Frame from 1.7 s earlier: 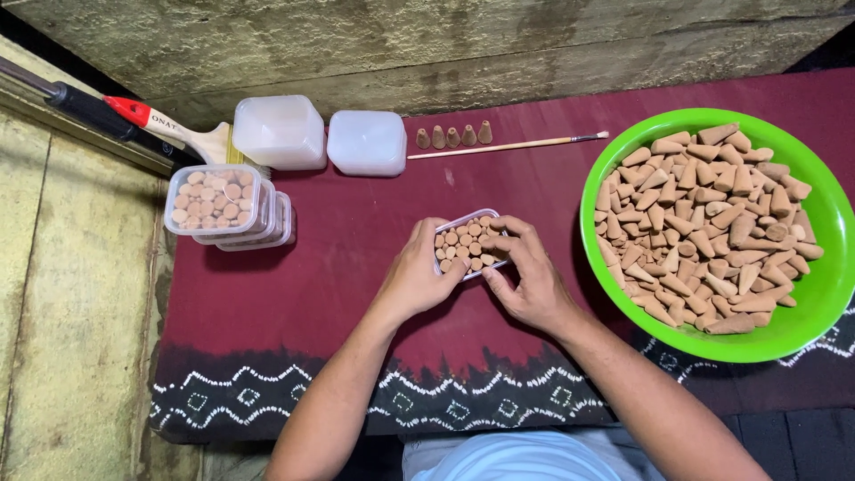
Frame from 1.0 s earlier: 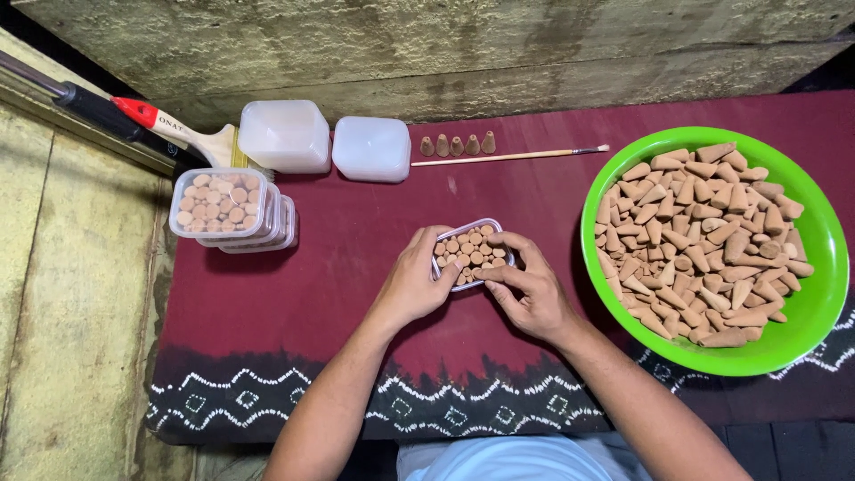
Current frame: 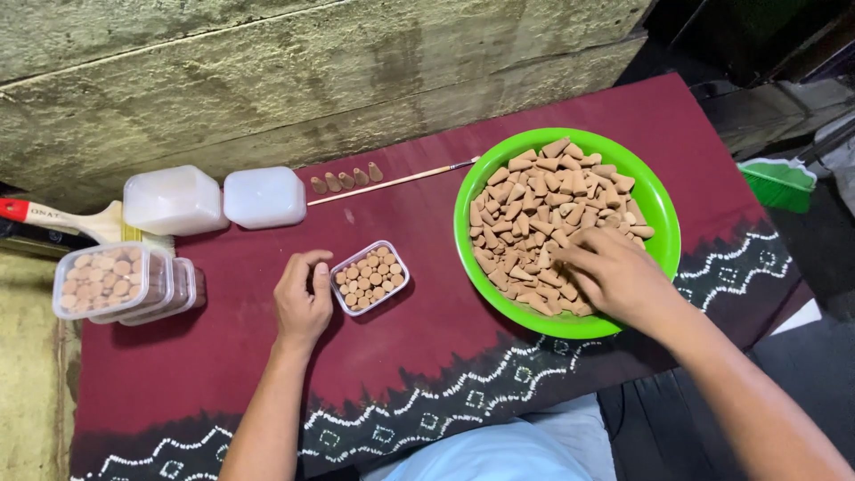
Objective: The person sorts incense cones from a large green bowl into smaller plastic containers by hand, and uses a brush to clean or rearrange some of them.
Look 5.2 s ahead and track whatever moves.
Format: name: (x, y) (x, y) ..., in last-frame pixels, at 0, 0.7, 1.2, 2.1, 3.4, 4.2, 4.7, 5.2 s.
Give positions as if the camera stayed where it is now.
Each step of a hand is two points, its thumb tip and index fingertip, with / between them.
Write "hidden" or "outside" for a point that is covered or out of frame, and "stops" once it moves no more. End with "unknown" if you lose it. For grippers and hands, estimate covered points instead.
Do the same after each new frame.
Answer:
left hand: (318, 260)/(330, 257) (324, 260)/(343, 264) stops
right hand: (568, 266)/(558, 259) (584, 295)/(580, 286) (543, 274)/(527, 273) (515, 258)/(516, 251) (529, 249)/(519, 248) (506, 240)/(501, 245) (522, 236)/(508, 227) (527, 265)/(510, 255)

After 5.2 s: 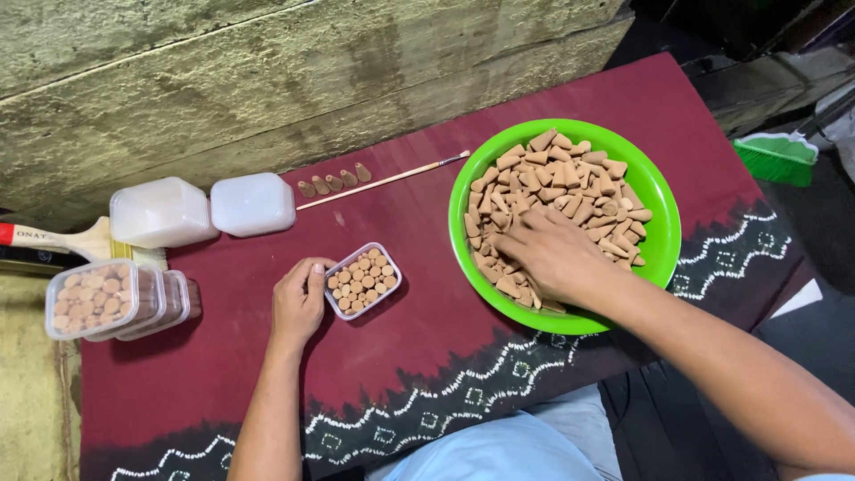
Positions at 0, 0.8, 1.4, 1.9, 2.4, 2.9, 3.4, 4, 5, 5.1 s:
right hand: (518, 257)/(501, 247) (545, 287)/(548, 290) (547, 268)/(542, 273) (528, 250)/(504, 231) (538, 244)/(522, 235) (552, 281)/(538, 284) (526, 238)/(533, 235) (522, 232)/(527, 233) (559, 228)/(556, 224) (564, 234)/(560, 227)

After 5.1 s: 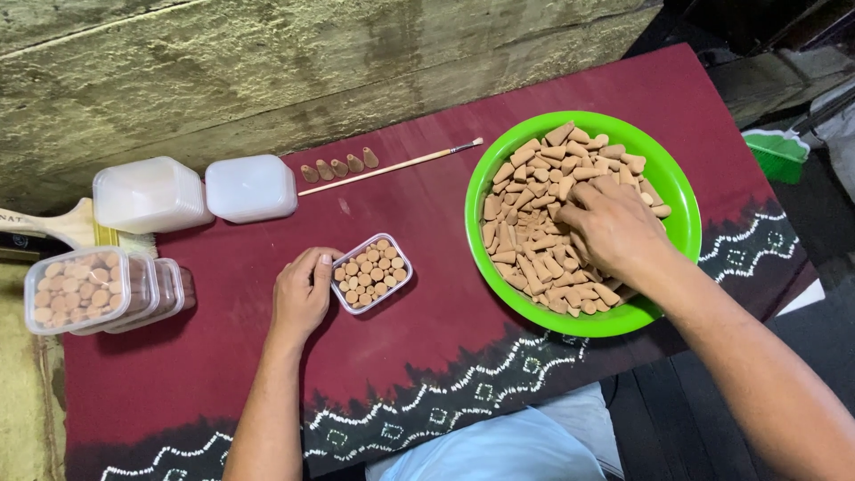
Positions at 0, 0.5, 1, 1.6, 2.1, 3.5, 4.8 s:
small clear plastic container of incense cones: (370, 273) (370, 273) (370, 273) (363, 283) (372, 295) stops
tan incense cone: hidden hidden hidden hidden (516, 252) (551, 269) (560, 272)
left hand: (324, 256)/(343, 260) (324, 254)/(343, 258) (321, 253)/(341, 257) (335, 263)/(344, 262) (342, 265)/(353, 279) (562, 267)/(557, 275) (562, 257)/(549, 290)
right hand: (572, 227)/(568, 220) (536, 214)/(540, 215) (530, 209)/(534, 209) (534, 212)/(542, 202) (524, 258)/(517, 239) (561, 270)/(561, 262) (564, 276)/(564, 273)

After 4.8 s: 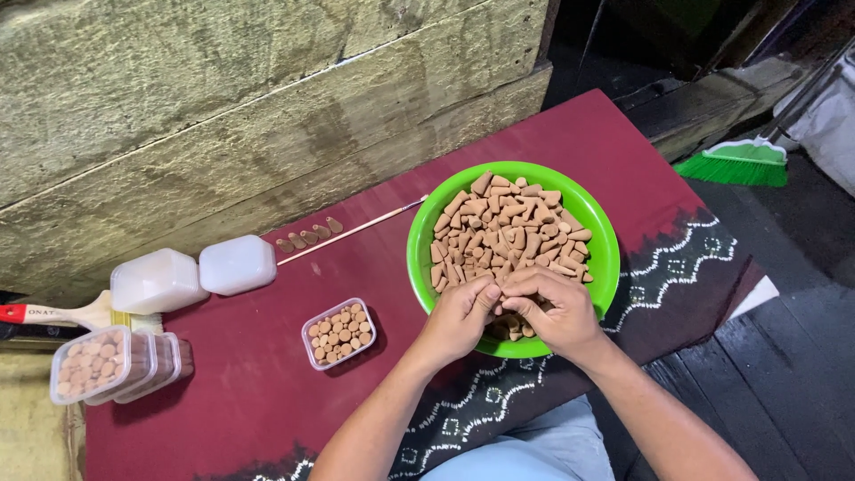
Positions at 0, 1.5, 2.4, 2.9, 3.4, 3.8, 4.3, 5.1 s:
left hand: (499, 281)/(497, 312) (500, 282)/(501, 316) (500, 279)/(501, 321) (500, 278)/(502, 320) (495, 279)/(494, 275) (507, 280)/(499, 284) (509, 292)/(509, 272) (511, 293)/(506, 285)
right hand: (501, 296)/(501, 294) (506, 297)/(506, 291) (517, 280)/(509, 293) (517, 278)/(508, 293) (513, 282)/(510, 267) (506, 287)/(507, 284) (516, 282)/(517, 276) (514, 284)/(513, 278)

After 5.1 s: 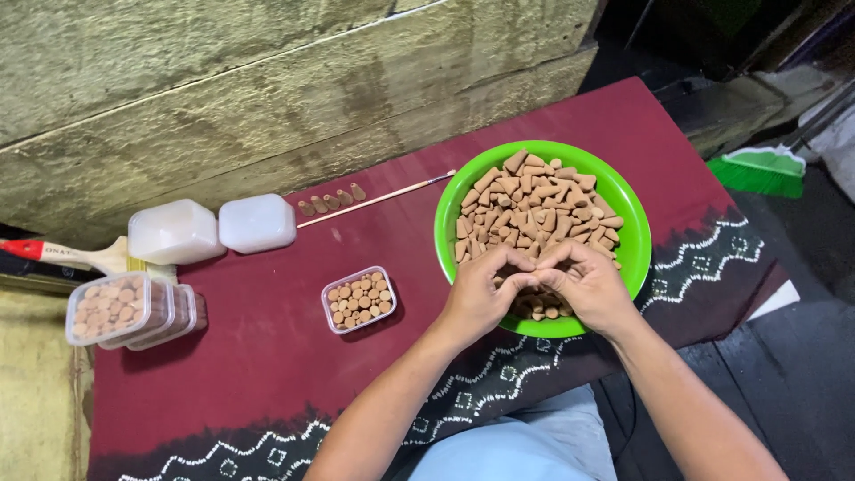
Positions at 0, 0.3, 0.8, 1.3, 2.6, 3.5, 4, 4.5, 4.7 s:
thin long-handled wooden paintbrush: (377, 199) (377, 199) (377, 199) (368, 212) (706, 257) (676, 319) (672, 313) (686, 306) (693, 297)
tan incense cone: (533, 273) (533, 281) (458, 232) (321, 278) (506, 253) (507, 257) stops
left hand: (537, 276)/(532, 267) (536, 288)/(529, 282) (457, 235)/(446, 229) (321, 285)/(310, 284) (506, 255)/(504, 242) stops
right hand: (539, 267)/(538, 261) (562, 260)/(549, 268) (541, 244)/(542, 238) (408, 200)/(409, 194) (571, 246)/(565, 250) (554, 279)/(551, 284) (563, 262)/(557, 265) (555, 277)/(552, 283) (561, 276)/(558, 281)

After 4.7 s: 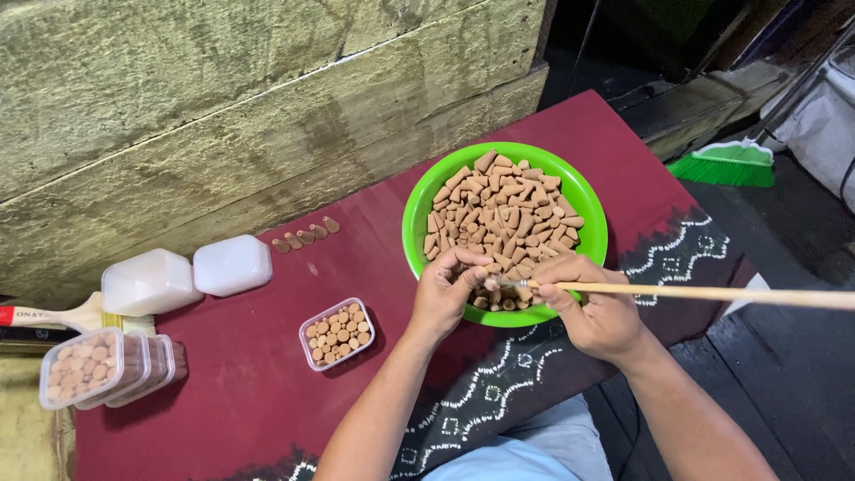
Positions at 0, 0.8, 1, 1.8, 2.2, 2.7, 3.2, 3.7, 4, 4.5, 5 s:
thin long-handled wooden paintbrush: (661, 290) (645, 293) (640, 292) (643, 307) (637, 314) (631, 300) (635, 295) (643, 286) (659, 264) (649, 278) (645, 294)
left hand: (483, 265)/(484, 256) (480, 260)/(486, 256) (475, 257)/(485, 256) (475, 252)/(484, 269) (472, 250)/(480, 266) (476, 252)/(485, 271) (477, 252)/(487, 277) (477, 253)/(489, 280) (477, 254)/(488, 276) (482, 256)/(492, 269) (483, 256)/(492, 266)
right hand: (538, 281)/(537, 286) (539, 269)/(534, 271) (543, 261)/(538, 265) (537, 260)/(533, 266) (529, 287)/(518, 296) (535, 264)/(528, 266) (541, 258)/(534, 261) stops

